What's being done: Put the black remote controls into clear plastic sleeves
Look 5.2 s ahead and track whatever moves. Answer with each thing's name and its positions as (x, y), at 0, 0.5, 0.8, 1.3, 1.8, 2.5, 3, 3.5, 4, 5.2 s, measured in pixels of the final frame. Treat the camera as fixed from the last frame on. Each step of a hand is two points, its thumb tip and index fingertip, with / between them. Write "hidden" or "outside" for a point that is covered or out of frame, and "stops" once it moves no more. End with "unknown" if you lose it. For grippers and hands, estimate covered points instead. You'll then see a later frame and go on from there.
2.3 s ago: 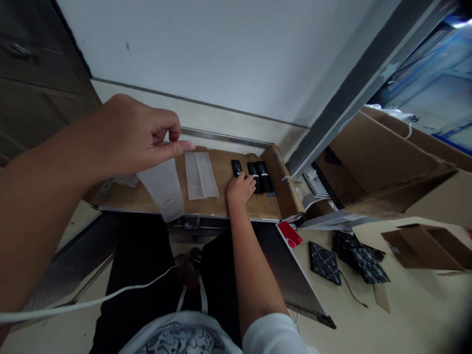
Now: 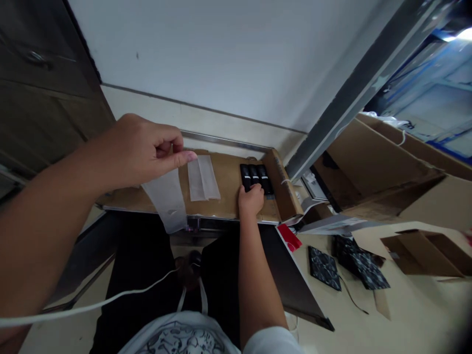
black remote control: hidden hidden hidden hidden (145, 159) (145, 159) (154, 156) (166, 154) (216, 169) (234, 183)
clear plastic sleeve: (167, 198) (178, 197) (189, 192) (201, 175) stops
clear plastic sleeve: (139, 180) (139, 180) (139, 180) (139, 180) (139, 180) (139, 180) (138, 171) (135, 153) (187, 171) (242, 170)
left hand: (193, 157)/(177, 156) (197, 156)/(180, 155) (207, 147)/(186, 154) (203, 132)/(193, 138) (170, 160)/(172, 165) (172, 164)/(172, 166) unknown
right hand: (244, 187)/(251, 187) (239, 190)/(237, 192) (209, 204)/(200, 201) (217, 196)/(216, 206) (213, 186)/(213, 191) (228, 188)/(229, 189) (232, 190)/(231, 192) (217, 190)/(218, 189) (211, 198)/(210, 193) (223, 194)/(228, 195)

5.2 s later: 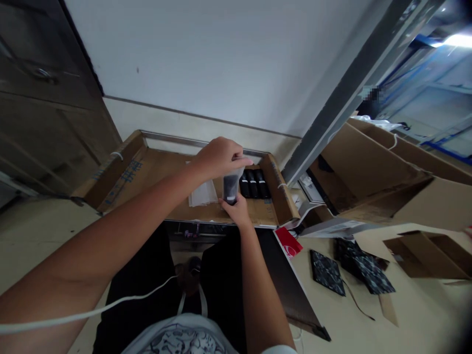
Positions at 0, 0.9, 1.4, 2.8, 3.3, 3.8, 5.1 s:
black remote control: (231, 189) (234, 185) (232, 178) stops
clear plastic sleeve: (232, 179) (195, 123) (172, 180) (173, 181) (172, 180) (174, 182) (203, 194)
left hand: (251, 162)/(233, 165) (161, 82)/(164, 102) (142, 168)/(145, 178) (142, 168)/(146, 175) (142, 168)/(146, 175) (143, 167)/(145, 178) (193, 155)/(185, 165)
right hand: (221, 199)/(226, 201) (227, 196)/(236, 186) (231, 183)/(232, 174) unknown

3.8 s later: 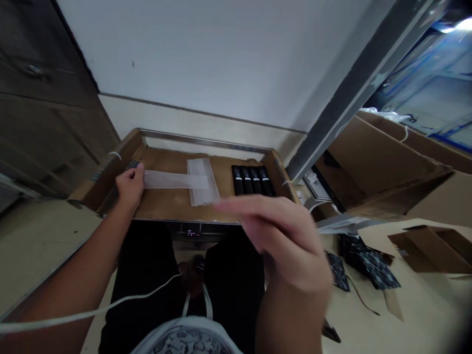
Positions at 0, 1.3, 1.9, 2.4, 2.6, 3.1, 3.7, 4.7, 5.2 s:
clear plastic sleeve: (200, 182) (200, 182) (200, 182) (200, 182) (200, 182) (194, 181) (189, 182) stops
clear plastic sleeve: (174, 181) (206, 194) (212, 178) (214, 178) (214, 178) (217, 180) (213, 179) (209, 179) (209, 179)
left hand: (141, 167)/(144, 178) (193, 153)/(185, 164) (164, 155)/(168, 166) (167, 174)/(168, 180) (171, 178)/(170, 181) (206, 204)/(207, 205) (196, 205)/(195, 206) (206, 198)/(210, 188) (189, 200)/(194, 198)
right hand: (239, 205)/(219, 195) (226, 207)/(231, 221) (241, 193)/(241, 198) (230, 187)/(230, 189) (230, 188)/(229, 189) (232, 191)/(232, 191) (227, 189)/(225, 191) (220, 196)/(218, 192) (216, 197)/(214, 198)

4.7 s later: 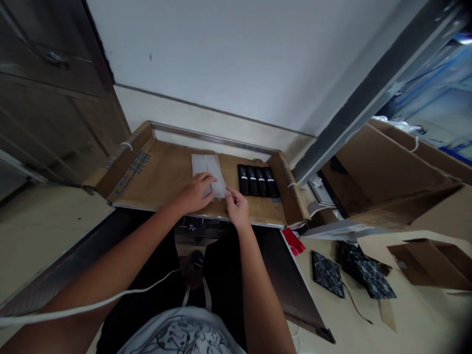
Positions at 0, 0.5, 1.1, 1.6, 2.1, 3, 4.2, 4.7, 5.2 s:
clear plastic sleeve: (201, 172) (199, 175) (146, 163) (161, 170) (162, 169) (181, 170) (205, 198) (200, 207) (202, 203)
clear plastic sleeve: (216, 176) (217, 176) (214, 174) (211, 171) (206, 169) (208, 174) stops
left hand: (213, 194)/(217, 184) (196, 195)/(201, 194) (127, 173)/(120, 171) (143, 181)/(137, 180) (145, 181)/(139, 180) (182, 179)/(182, 168) (199, 202)/(200, 193) (212, 221)/(207, 171) (206, 209)/(211, 189)
right hand: (227, 193)/(224, 189) (222, 194)/(220, 195) (220, 183)/(225, 179) (207, 188)/(218, 183) (191, 185)/(212, 171) (210, 187)/(210, 186) (208, 199)/(207, 201) (211, 193)/(206, 191) (212, 199)/(203, 202)

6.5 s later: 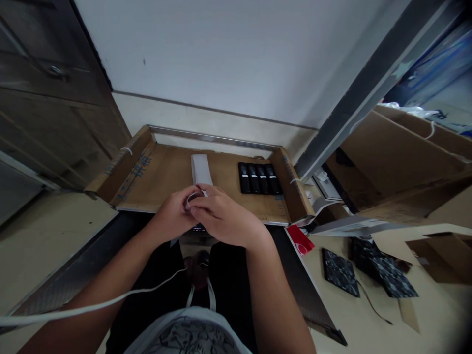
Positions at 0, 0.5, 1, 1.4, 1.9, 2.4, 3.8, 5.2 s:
black remote control: (244, 177) (243, 175) (240, 176) (236, 178) (220, 202) (218, 214) (200, 201) (189, 177)
clear plastic sleeve: (188, 211) (166, 209) (165, 211) (164, 213) (176, 211) (173, 213) (175, 176) (173, 177)
left hand: (204, 212)/(204, 205) (186, 202)/(178, 201) (183, 201)/(176, 201) (182, 206)/(176, 204) (193, 210)/(188, 203) (188, 214)/(190, 204) (193, 194)/(194, 183) (176, 178)/(175, 185)
right hand: (193, 211)/(187, 224) (241, 182)/(248, 179) (236, 182)/(249, 175) (234, 184)/(241, 185) (230, 212)/(232, 214) (229, 223)/(228, 225) (204, 210)/(202, 208) (171, 180)/(185, 179)

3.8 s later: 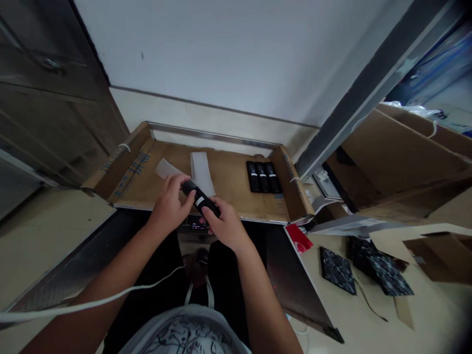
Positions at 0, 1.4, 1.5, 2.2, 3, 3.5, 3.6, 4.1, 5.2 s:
black remote control: (199, 199) (187, 175) (181, 169) (186, 174) (186, 170) (192, 173) (190, 172) (199, 179) (166, 173)
clear plastic sleeve: (173, 174) (171, 174) (166, 174) (182, 176) (171, 157) (178, 159) (176, 158) (186, 164) (166, 175)
left hand: (192, 192)/(193, 181) (174, 176)/(174, 182) (168, 176)/(168, 180) (175, 162)/(169, 166) (151, 141)/(139, 130) (155, 135)/(151, 139) (149, 124)/(147, 131) (175, 134)/(163, 114) (172, 196)/(166, 195)
right hand: (203, 208)/(201, 206) (169, 177)/(183, 176) (161, 179)/(179, 169) (174, 183)/(180, 167) (183, 179)/(192, 172) (186, 185)/(198, 173) (185, 190)/(198, 179) (195, 197)/(209, 193) (236, 199)/(238, 198)

